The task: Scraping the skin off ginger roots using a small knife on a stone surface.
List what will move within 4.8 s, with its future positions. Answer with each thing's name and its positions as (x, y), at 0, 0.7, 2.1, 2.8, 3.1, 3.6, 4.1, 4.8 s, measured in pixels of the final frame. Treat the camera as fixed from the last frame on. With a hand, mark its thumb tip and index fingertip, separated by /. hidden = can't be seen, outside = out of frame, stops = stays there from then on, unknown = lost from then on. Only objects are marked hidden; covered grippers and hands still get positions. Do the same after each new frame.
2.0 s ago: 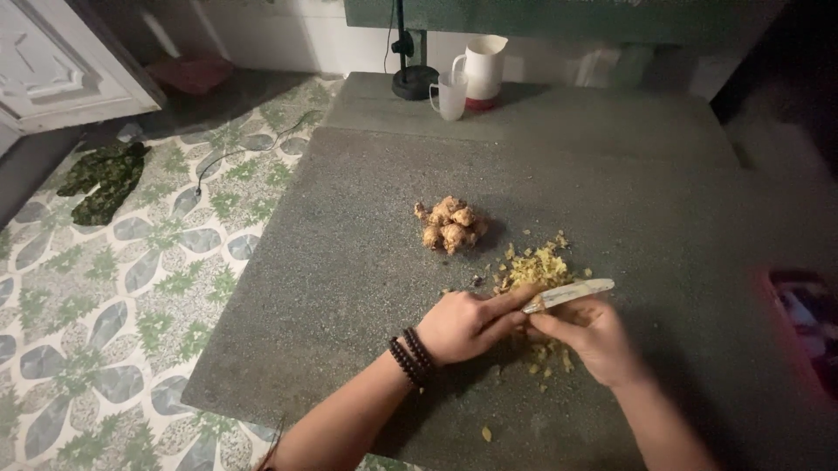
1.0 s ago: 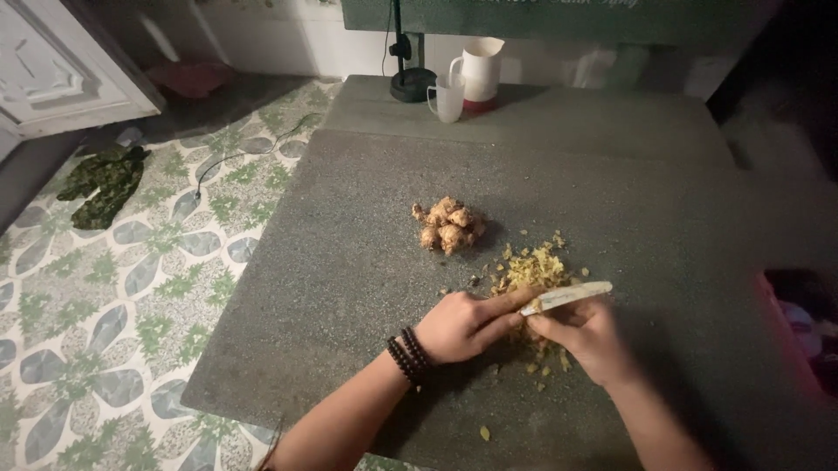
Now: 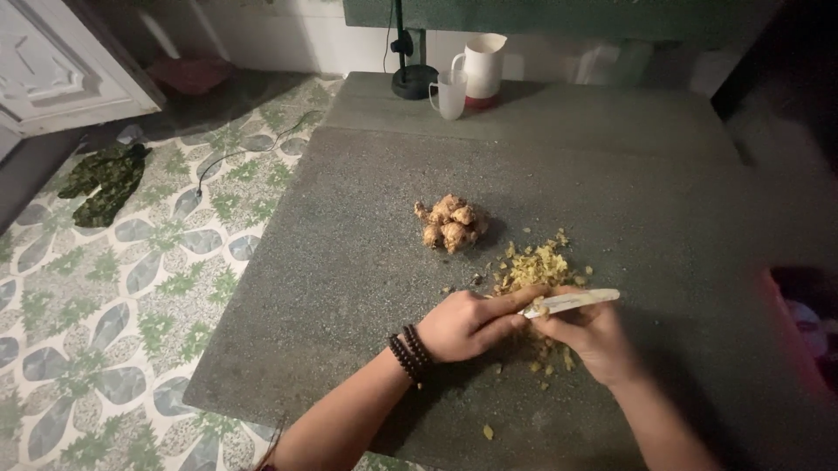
small piece of ginger root: (542, 313) (542, 311) (540, 325) stops
right hand: (530, 326)/(539, 304) (542, 333)/(539, 308) (549, 323)/(538, 310) (542, 323)/(526, 302) (546, 326)/(532, 317) (547, 323)/(533, 308) (541, 322)/(523, 308) (543, 323)/(534, 307)

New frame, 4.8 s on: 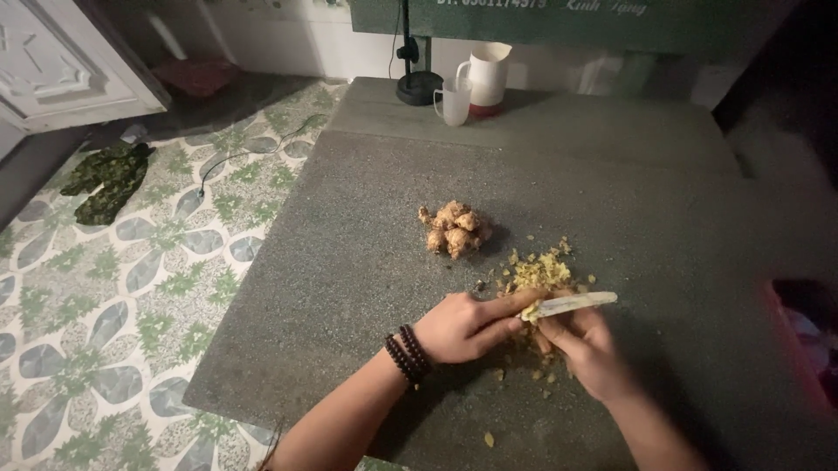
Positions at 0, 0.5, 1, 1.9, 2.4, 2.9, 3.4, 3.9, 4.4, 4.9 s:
small knife: (562, 305) (559, 304) (558, 296) (557, 304) (430, 261) (426, 291) (420, 281) (492, 286) (491, 291) (492, 311)
small piece of ginger root: (540, 332) (540, 333) (538, 332) (538, 333) (478, 309) (426, 288) (445, 295) (466, 303) (489, 311) (509, 325)
left hand: (518, 324)/(538, 292) (514, 323)/(534, 292) (511, 320)/(534, 292) (509, 323)/(531, 293) (400, 301)/(409, 264) (387, 318)/(400, 276) (383, 314)/(401, 282) (445, 311)/(467, 279) (444, 319)/(463, 288) (448, 332)/(471, 293)
right hand: (546, 327)/(537, 311) (543, 324)/(535, 310) (542, 327)/(533, 301) (540, 326)/(531, 313) (420, 287)/(419, 274) (430, 308)/(427, 281) (424, 305)/(415, 296) (492, 309)/(491, 292) (480, 328)/(481, 300) (483, 332)/(490, 304)

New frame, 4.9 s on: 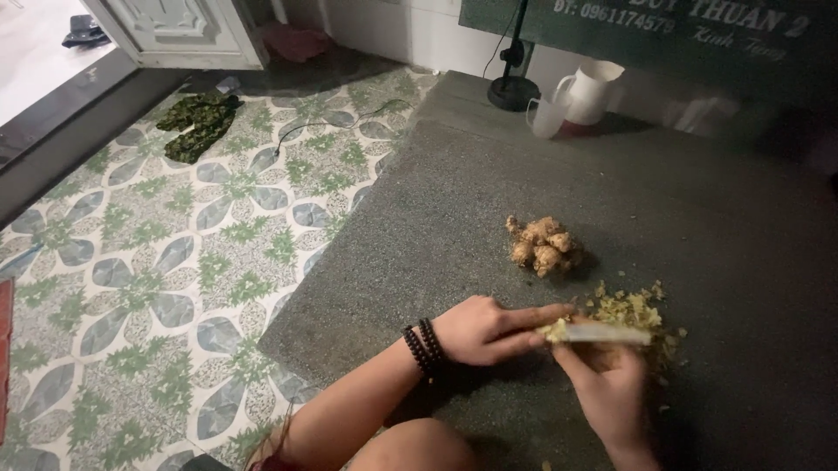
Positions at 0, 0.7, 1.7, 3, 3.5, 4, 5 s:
small piece of ginger root: (589, 349) (590, 347) (586, 344) (584, 345) (585, 345) (570, 325) (584, 343)

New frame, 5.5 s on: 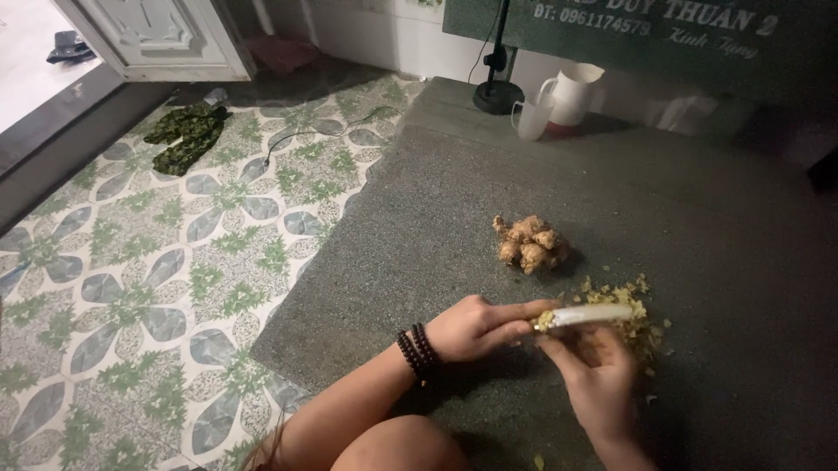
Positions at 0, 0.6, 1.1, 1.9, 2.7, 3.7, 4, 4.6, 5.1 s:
small piece of ginger root: (574, 336) (574, 338) (574, 337) (572, 334) (574, 335) (558, 317) (558, 318) (558, 316) (570, 331)

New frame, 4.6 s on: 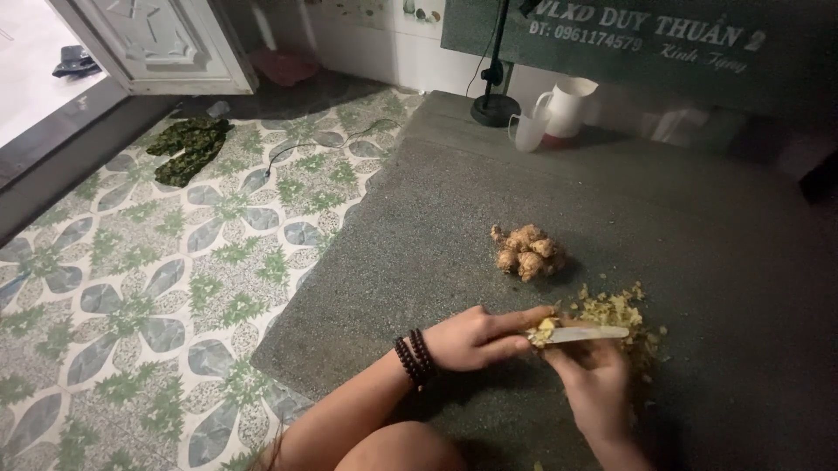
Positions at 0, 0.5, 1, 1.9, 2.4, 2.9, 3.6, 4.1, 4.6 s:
small knife: (571, 335) (569, 325) (570, 317) (570, 317) (570, 314) (571, 330) (570, 315) (571, 329) (569, 321)
small piece of ginger root: (554, 323) (565, 338) (561, 336) (561, 336) (557, 334) (555, 320) (557, 333) (552, 323) (556, 335)

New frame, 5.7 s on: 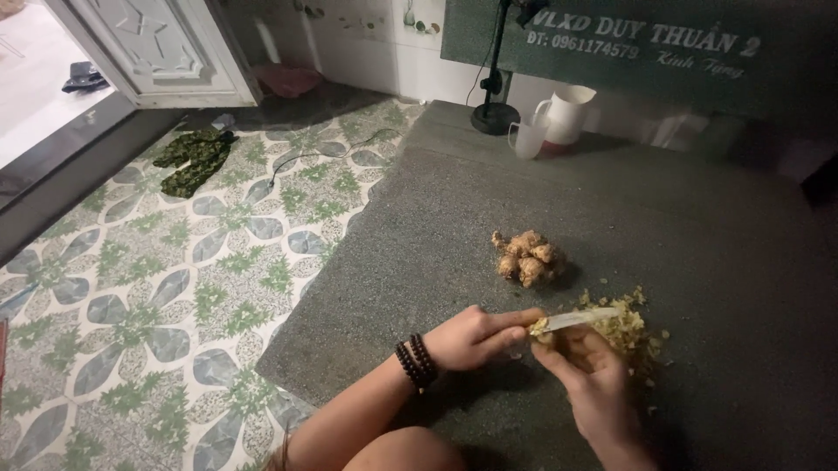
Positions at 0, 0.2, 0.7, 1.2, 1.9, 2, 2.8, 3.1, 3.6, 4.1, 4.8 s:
small knife: (568, 319) (573, 336) (572, 337) (574, 336) (571, 317) (571, 319) (574, 330) (574, 322) (573, 321) (575, 330) (575, 333)
right hand: (543, 355)/(549, 333) (553, 353)/(558, 328) (550, 352)/(558, 328) (549, 350)/(562, 328) (542, 353)/(549, 337) (545, 354)/(552, 333) (551, 353)/(562, 326) (549, 350)/(557, 329) (551, 350)/(557, 330) (564, 346)/(561, 318) (561, 350)/(564, 323)

